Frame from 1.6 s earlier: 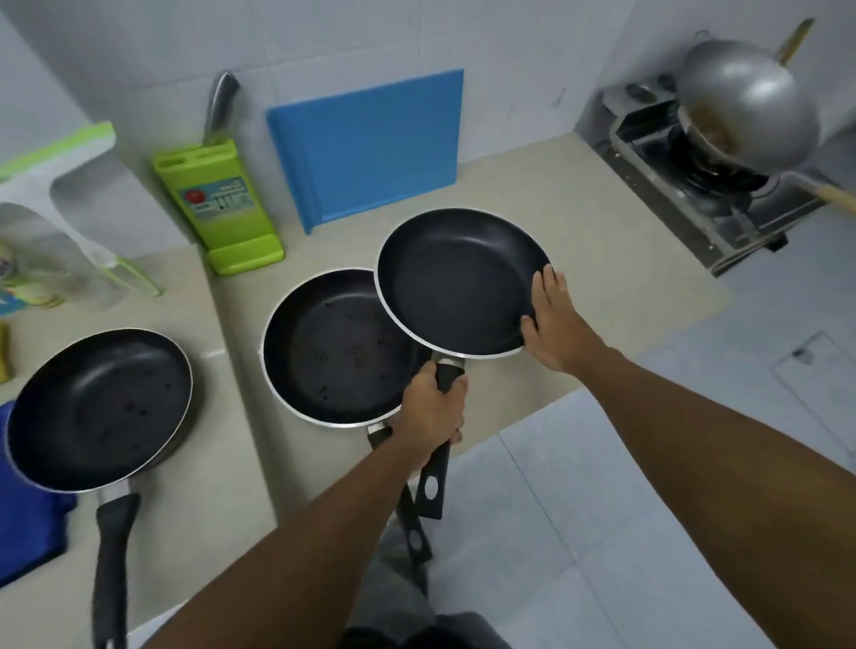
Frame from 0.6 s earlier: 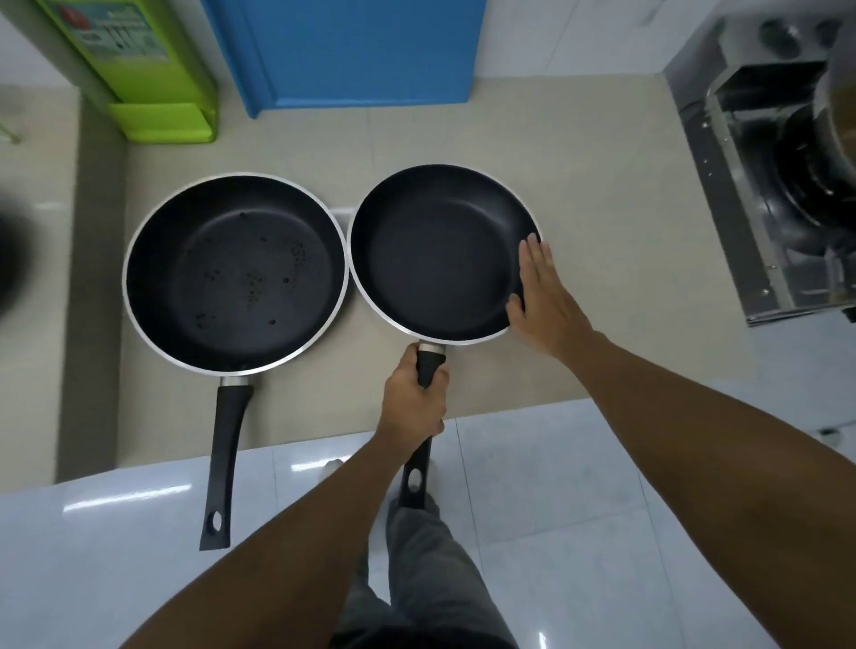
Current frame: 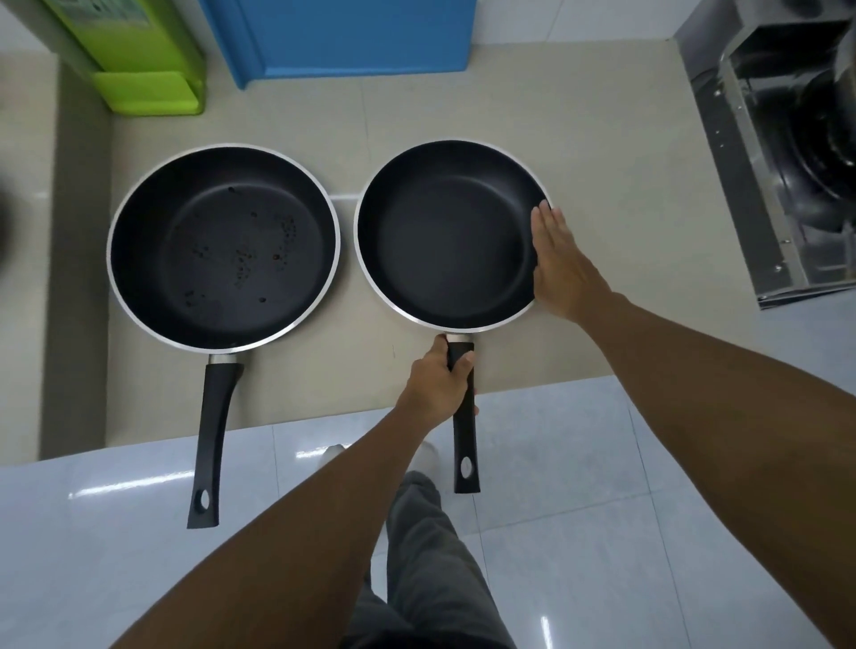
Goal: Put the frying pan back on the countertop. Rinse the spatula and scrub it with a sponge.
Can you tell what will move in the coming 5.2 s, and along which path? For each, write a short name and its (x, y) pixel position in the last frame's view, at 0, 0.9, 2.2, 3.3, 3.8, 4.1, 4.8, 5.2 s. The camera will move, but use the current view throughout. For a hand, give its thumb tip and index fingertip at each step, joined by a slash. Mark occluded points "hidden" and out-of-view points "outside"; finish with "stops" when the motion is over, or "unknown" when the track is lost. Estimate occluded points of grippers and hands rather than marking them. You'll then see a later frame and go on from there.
black frying pan with clean interior: (452, 236) (425, 251) hidden hidden hidden hidden hidden hidden
left hand: (468, 350)/(461, 351) (183, 268)/(191, 239) outside outside outside outside outside outside
right hand: (544, 261)/(542, 213) (317, 252)/(279, 183) outside outside outside outside outside outside

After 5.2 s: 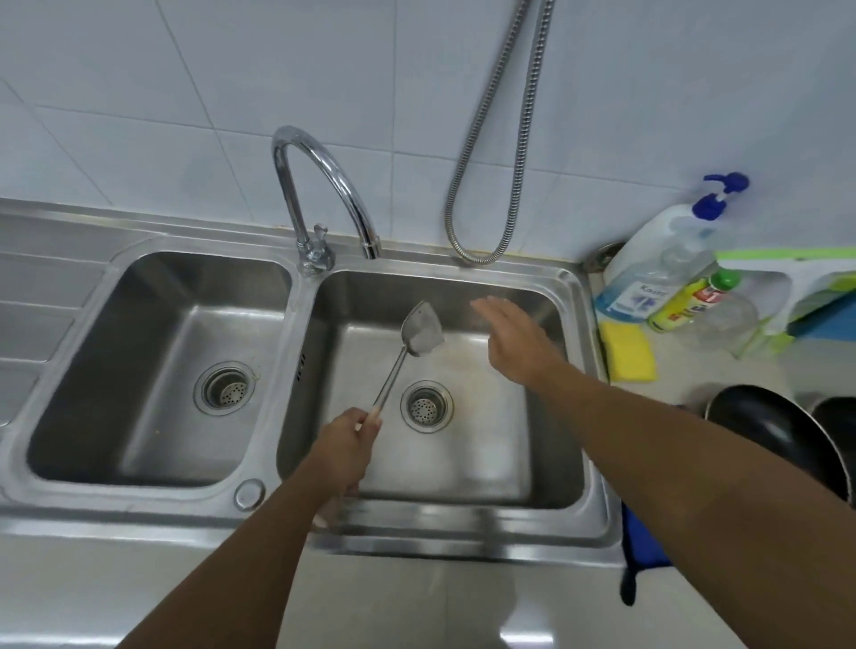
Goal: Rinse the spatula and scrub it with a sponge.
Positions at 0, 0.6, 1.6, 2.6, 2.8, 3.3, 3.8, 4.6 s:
metal spatula with wooden handle: (383, 397) (450, 401) (421, 386) (462, 351) (463, 345) (449, 364) (446, 357) (435, 368)
yellow sponge: (626, 351) (538, 317) (481, 312) (494, 252) (489, 273) (480, 340) (493, 278) (473, 256)
left hand: (377, 412)/(377, 425) (437, 410)/(440, 431) (407, 396)/(408, 416) (443, 360)/(449, 381) (440, 359)/(446, 378) (428, 374)/(440, 397) (423, 367)/(436, 386) (417, 393)/(405, 393)
right hand: (503, 339)/(482, 303) (554, 349)/(547, 295) (522, 336)/(485, 298) (510, 281)/(499, 243) (511, 299)/(488, 270) (489, 360)/(467, 334) (511, 301)/(492, 273) (499, 274)/(472, 254)

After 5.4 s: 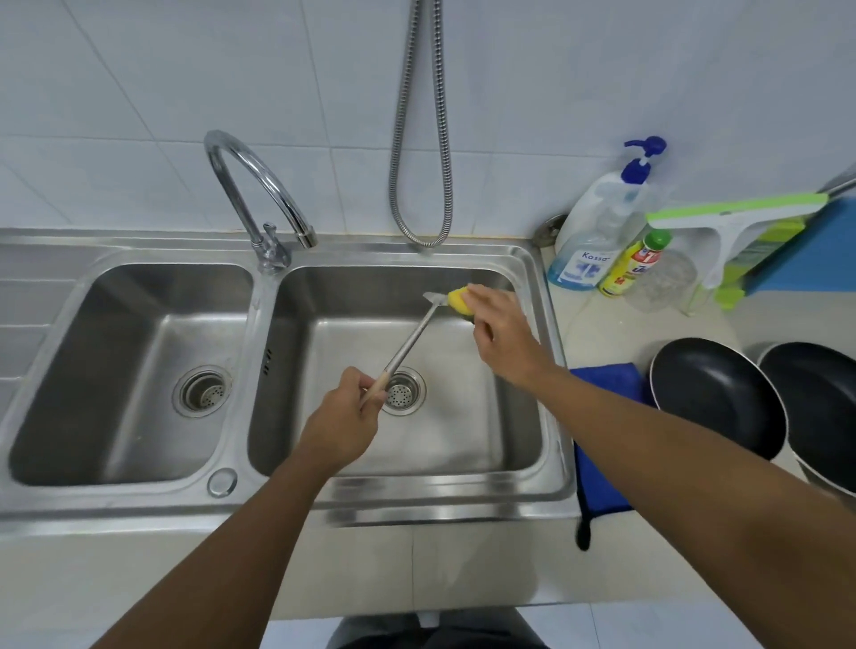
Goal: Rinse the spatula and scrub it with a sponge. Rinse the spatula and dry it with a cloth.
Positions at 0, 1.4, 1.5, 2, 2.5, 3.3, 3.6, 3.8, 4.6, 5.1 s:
metal spatula with wooden handle: (391, 371) (337, 372) (335, 370) (332, 372) (334, 366) (331, 374) (322, 384) (319, 387) (312, 380) (306, 376)
yellow sponge: (461, 301) hidden hidden hidden (587, 324) stops
left hand: (381, 388)/(371, 391) (332, 380)/(344, 399) (331, 380)/(342, 398) (325, 381)/(339, 397) (328, 372)/(343, 387) (317, 389)/(332, 407) (310, 394)/(317, 425) (315, 409)/(309, 415) (306, 390)/(297, 425) (294, 379)/(294, 408)
right hand: (484, 322)/(468, 295) (287, 229)/(280, 236) (292, 232)/(276, 237) (300, 278)/(282, 255) (335, 345)/(331, 332) (364, 313)/(384, 286) (348, 341)/(345, 331) (386, 328)/(367, 322) (350, 316)/(349, 304) (366, 297)/(345, 298)

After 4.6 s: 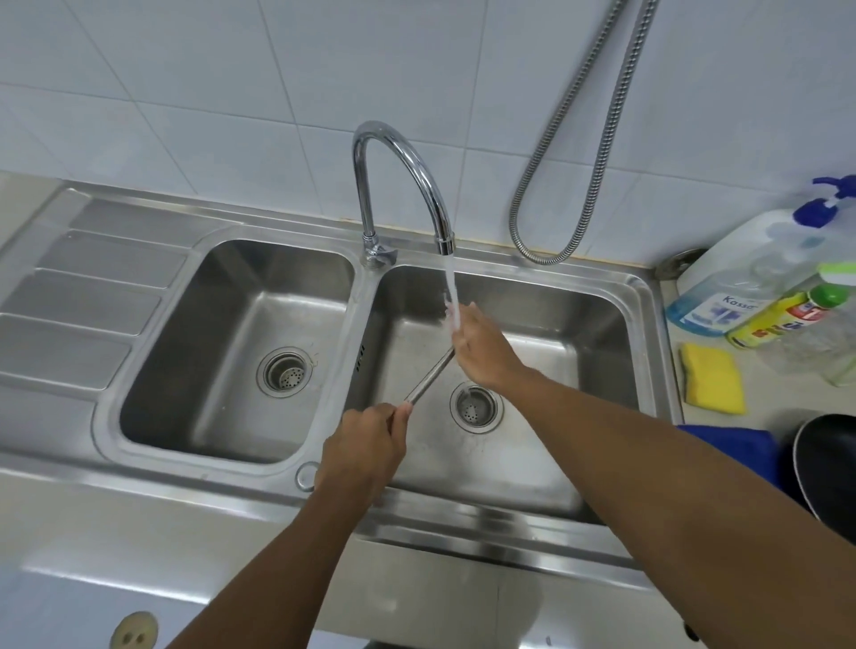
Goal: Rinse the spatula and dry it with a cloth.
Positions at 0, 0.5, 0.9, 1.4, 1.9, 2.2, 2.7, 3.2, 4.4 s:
metal spatula with wooden handle: (417, 392) (405, 384) (402, 375) (405, 373) (475, 404) (547, 421) (591, 415) (598, 425) (573, 404)
blue cloth: (736, 452) (736, 452) (736, 452) (736, 452) (736, 452) (796, 525) (763, 487) (659, 384) (694, 337)
left hand: (411, 402)/(395, 436) (396, 386)/(387, 414) (392, 377)/(388, 402) (397, 380)/(393, 403) (456, 411)/(450, 440) (548, 434)/(535, 442) (570, 431)/(576, 450) (583, 428)/(564, 468) (572, 406)/(567, 438)
right hand: (455, 327)/(452, 313) (472, 310)/(449, 306) unknown

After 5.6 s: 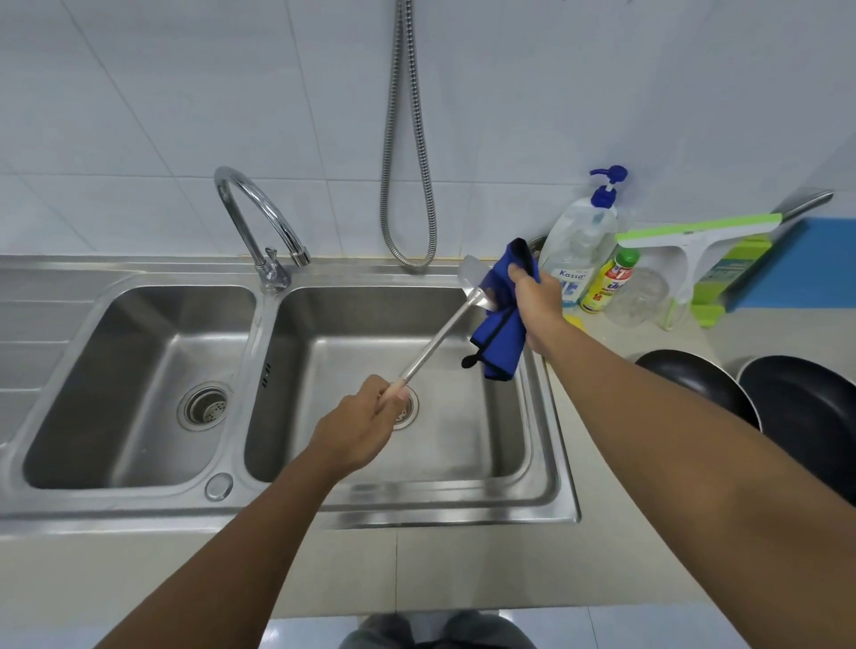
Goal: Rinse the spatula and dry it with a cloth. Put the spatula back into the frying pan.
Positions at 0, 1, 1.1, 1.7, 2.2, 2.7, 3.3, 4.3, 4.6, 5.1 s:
metal spatula with wooden handle: (411, 372) (424, 367) (426, 365) (424, 366) (434, 356) (427, 359) (457, 376) (561, 417) (635, 437) outside
blue cloth: (503, 314) (458, 329) (457, 332) (460, 339) (511, 278) (508, 282) (567, 371) (582, 437) stops
left hand: (402, 382)/(391, 407) (425, 379)/(429, 394) (422, 375)/(431, 388) (409, 388)/(417, 397) (424, 365)/(410, 404) (416, 368)/(401, 411) (439, 383)/(428, 424) (539, 420)/(537, 462) (585, 494)/(593, 497) (835, 533)/(841, 538)
right hand: (511, 265)/(506, 273) (478, 357)/(444, 309) (475, 361)/(441, 315) (487, 357)/(436, 325) (511, 302)/(487, 260) (508, 305)/(495, 265) (580, 345)/(567, 332) (556, 359)/(544, 371) (616, 387)/(615, 387) outside/(852, 416)

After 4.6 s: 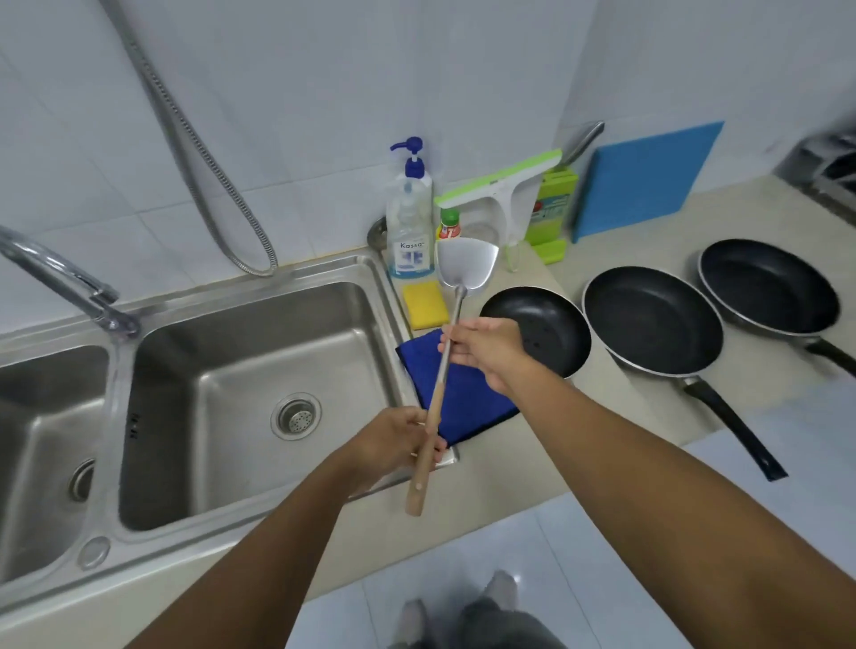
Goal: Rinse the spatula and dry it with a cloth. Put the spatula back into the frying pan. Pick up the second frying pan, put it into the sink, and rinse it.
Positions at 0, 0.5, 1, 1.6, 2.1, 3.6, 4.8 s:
large black frying pan with specks: (653, 321) (653, 321) (653, 321) (653, 321) (653, 321) (655, 321) (537, 330)
metal spatula with wooden handle: (443, 368) (641, 338) (800, 332) (804, 317) (796, 318) stops
left hand: (432, 433)/(442, 433) (634, 396)/(639, 399) (780, 380)/(795, 389) (834, 349)/(827, 357) (836, 344)/(836, 351) (652, 384)/(634, 355) (552, 426)/(507, 390)
right hand: (445, 332)/(448, 332) (641, 302)/(638, 299) (792, 309)/(799, 299) (780, 301)/(786, 293) (768, 305)/(765, 299) (716, 382)/(722, 403) (632, 416)/(631, 447)

